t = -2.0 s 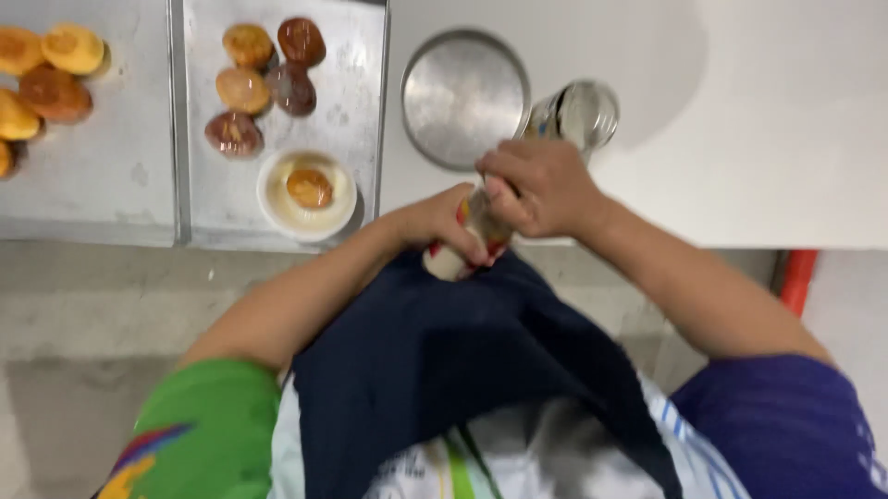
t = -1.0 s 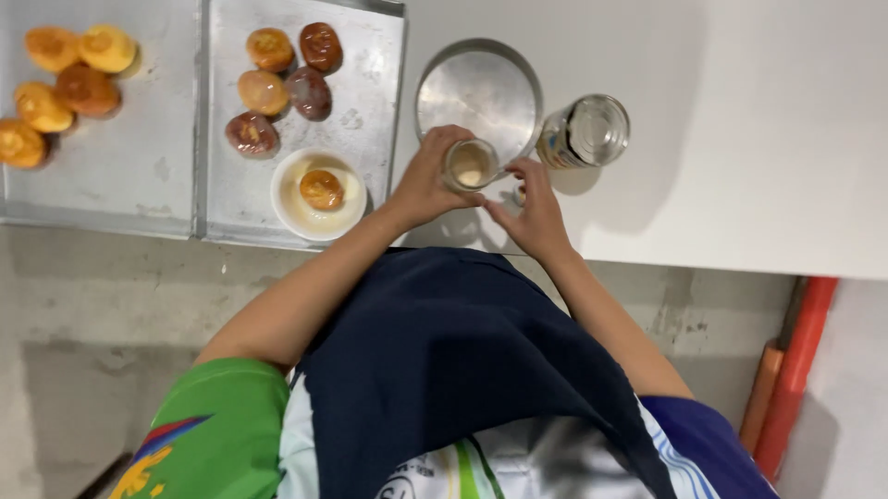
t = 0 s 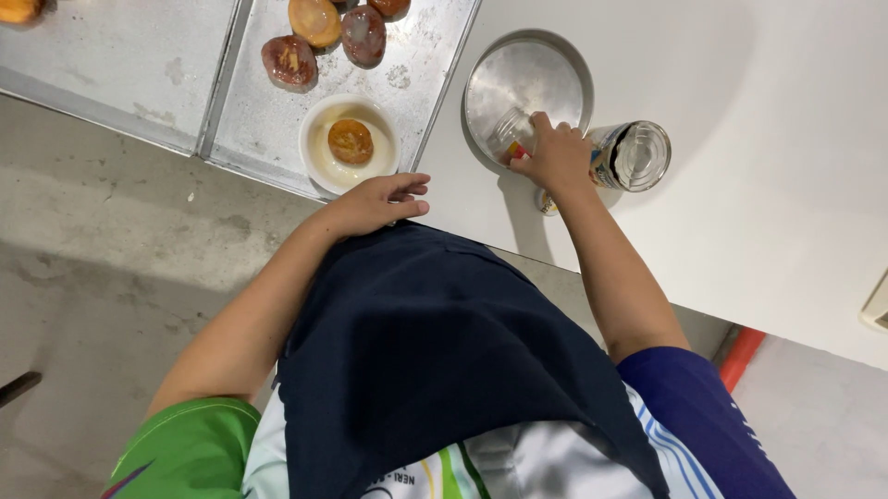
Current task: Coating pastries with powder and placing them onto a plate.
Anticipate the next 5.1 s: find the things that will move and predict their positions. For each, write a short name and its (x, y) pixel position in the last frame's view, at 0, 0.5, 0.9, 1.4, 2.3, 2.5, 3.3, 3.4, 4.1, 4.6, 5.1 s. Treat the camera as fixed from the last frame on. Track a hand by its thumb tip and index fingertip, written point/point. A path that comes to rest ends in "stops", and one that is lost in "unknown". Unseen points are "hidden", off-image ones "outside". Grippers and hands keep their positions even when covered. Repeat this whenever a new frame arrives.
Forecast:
glass powder jar with red and yellow label: (522, 143) (525, 153) (528, 154) (523, 128) (538, 126) (526, 132) (582, 79) (582, 104) (597, 98) (545, 156) (257, 233)
left hand: (424, 208)/(427, 180) (426, 211)/(431, 183) (438, 211)/(442, 186) (493, 145)/(501, 110) (535, 151)/(539, 100) (534, 153)/(533, 100) (472, 141)/(478, 132) (472, 137)/(476, 137) (471, 152)/(475, 150) (499, 211)/(523, 130) (246, 271)/(203, 202)
right hand: (513, 165)/(536, 121) (518, 177)/(537, 131) (531, 186)/(542, 133) (532, 146)/(539, 98) (586, 19)/(607, 4) (546, 49)/(573, 31) (560, 84)/(603, 63) (556, 91)/(601, 67) (633, 58)/(589, 72) (561, 100)/(519, 115) (249, 189)/(240, 204)

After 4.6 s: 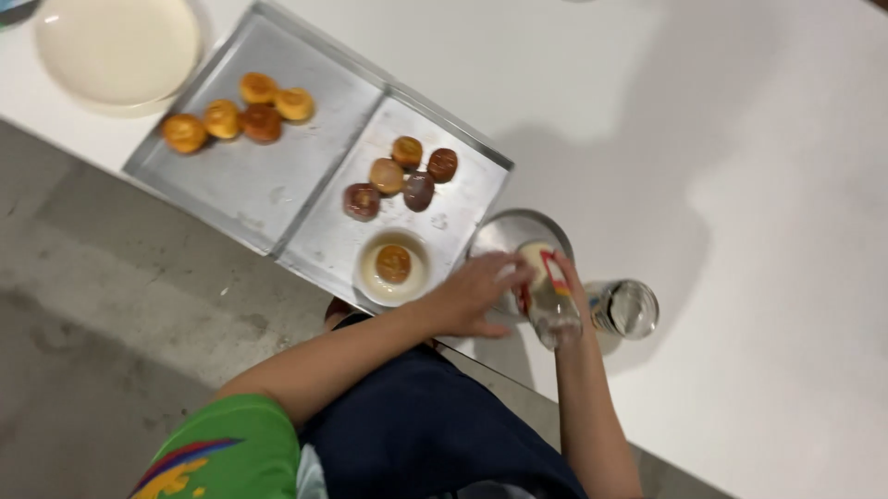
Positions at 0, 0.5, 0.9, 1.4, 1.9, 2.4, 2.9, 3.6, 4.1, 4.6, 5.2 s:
glass powder jar with red and yellow label: (547, 292) (303, 321) outside outside outside outside outside outside outside (133, 294) (265, 238)
green-handled knife: hidden outside outside outside outside outside outside outside outside (31, 369) (206, 277)
left hand: (506, 331)/(530, 268) (286, 351)/(275, 287) outside outside outside outside outside outside outside (148, 315)/(141, 264) (262, 264)/(282, 215)
right hand: (560, 252)/(527, 259) (306, 285)/(291, 297) (76, 285)/(89, 286) outside outside outside outside outside outside (22, 368)/(30, 360) (195, 276)/(202, 271)

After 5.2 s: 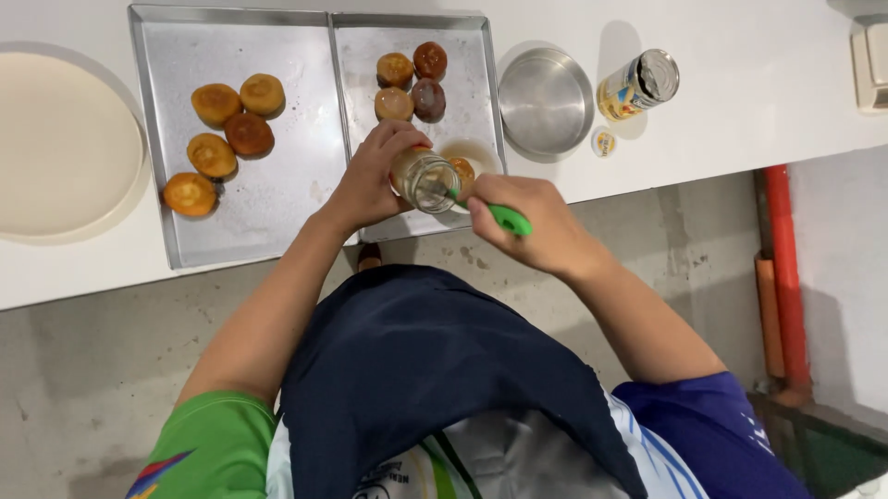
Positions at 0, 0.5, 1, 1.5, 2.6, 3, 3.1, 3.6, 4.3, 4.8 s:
glass powder jar with red and yellow label: (423, 179) (438, 125) (466, 99) (586, 75) (639, 51) (595, 64) (574, 79) (542, 99) (555, 71) (577, 2)
green-handled knife: (472, 205) (485, 143) (497, 127) (628, 89) (654, 75) (653, 64) (652, 76) (627, 104) (627, 116) (598, 104)
left hand: (432, 203)/(429, 147) (446, 166)/(448, 108) (478, 132)/(472, 80) (565, 111)/(566, 58) (605, 91)/(613, 43) (556, 105)/(567, 62) (538, 115)/(545, 76) (511, 125)/(504, 101) (513, 115)/(519, 78) (561, 37)/outside
right hand: (468, 207)/(464, 203) (484, 144)/(479, 138) (508, 107)/(500, 113) (642, 88)/(634, 90) (664, 65)/(659, 61) (667, 53)/(655, 60) (670, 61)/(658, 68) (649, 94)/(636, 99) (668, 116)/(646, 113) (623, 116)/(612, 107)

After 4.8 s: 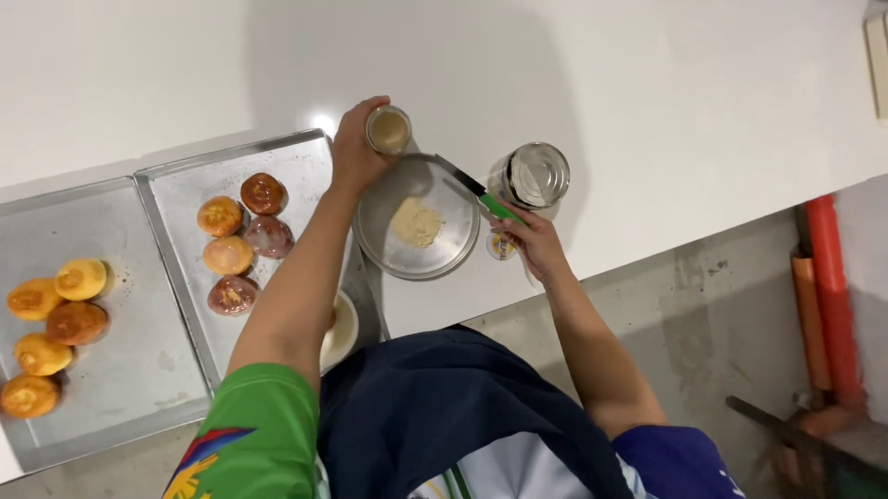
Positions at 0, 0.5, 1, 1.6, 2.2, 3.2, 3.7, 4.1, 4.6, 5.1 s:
glass powder jar with red and yellow label: (386, 132) (383, 95) (380, 116) stops
green-handled knife: (484, 197) (504, 150) (483, 161) stops
dark brown glazed pastry: (264, 194) (264, 194) (264, 194) (264, 194) (265, 190) (274, 171) (416, 232) stops
left hand: (405, 147)/(385, 101) (396, 126)/(361, 88) (230, 233)/(207, 225) (239, 208)/(215, 189) (275, 213)/(240, 179) (291, 194)/(259, 173) (417, 260)/(406, 212) (421, 246)/(405, 214) stops
right hand: (509, 217)/(501, 200) (511, 181)/(513, 160) (489, 191)/(482, 180) (495, 221)/(497, 197) (481, 230)/(485, 206) (502, 257)/(504, 237) (502, 268)/(503, 247) stops

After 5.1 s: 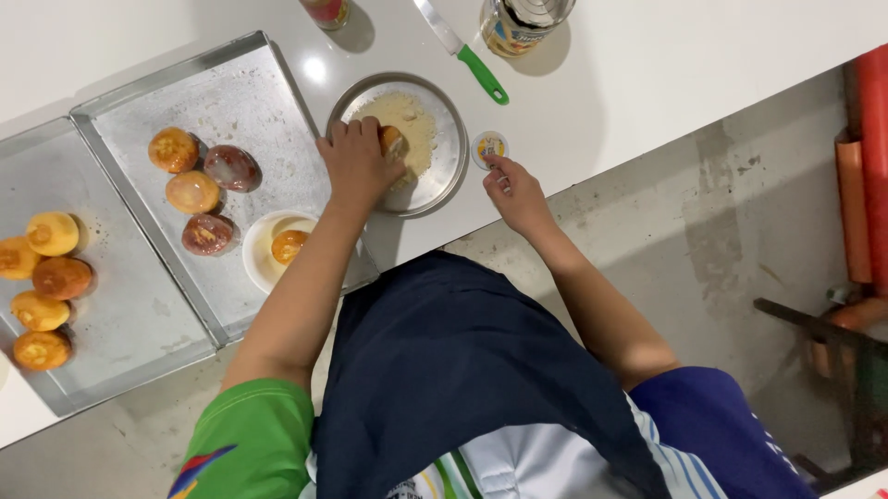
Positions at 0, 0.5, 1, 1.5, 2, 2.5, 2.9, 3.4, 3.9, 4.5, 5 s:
dark brown glazed pastry: (391, 143) (389, 142) (383, 149) (394, 140) (383, 149) (390, 139) (378, 156) (388, 138) (394, 147) (381, 139) (386, 137)
left hand: (399, 163)/(374, 131) (397, 160)/(370, 121) (385, 163)/(366, 130) (400, 164)/(374, 133) (394, 158)/(368, 140) (394, 165)/(371, 135) (389, 161)/(358, 145) (393, 161)/(370, 126) (394, 171)/(371, 118) (379, 154)/(363, 128) (391, 156)/(367, 120)

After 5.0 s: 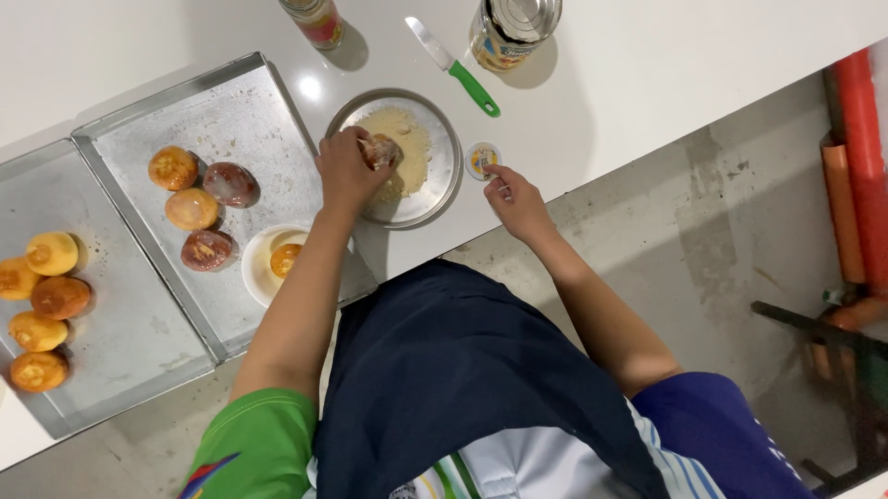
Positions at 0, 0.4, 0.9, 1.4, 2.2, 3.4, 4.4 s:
left hand: (386, 170)/(362, 136) (394, 189)/(371, 143) (405, 134)/(401, 129) (380, 143)/(378, 144) (406, 184)/(384, 138) (399, 187)/(394, 145) (404, 196)/(401, 151)

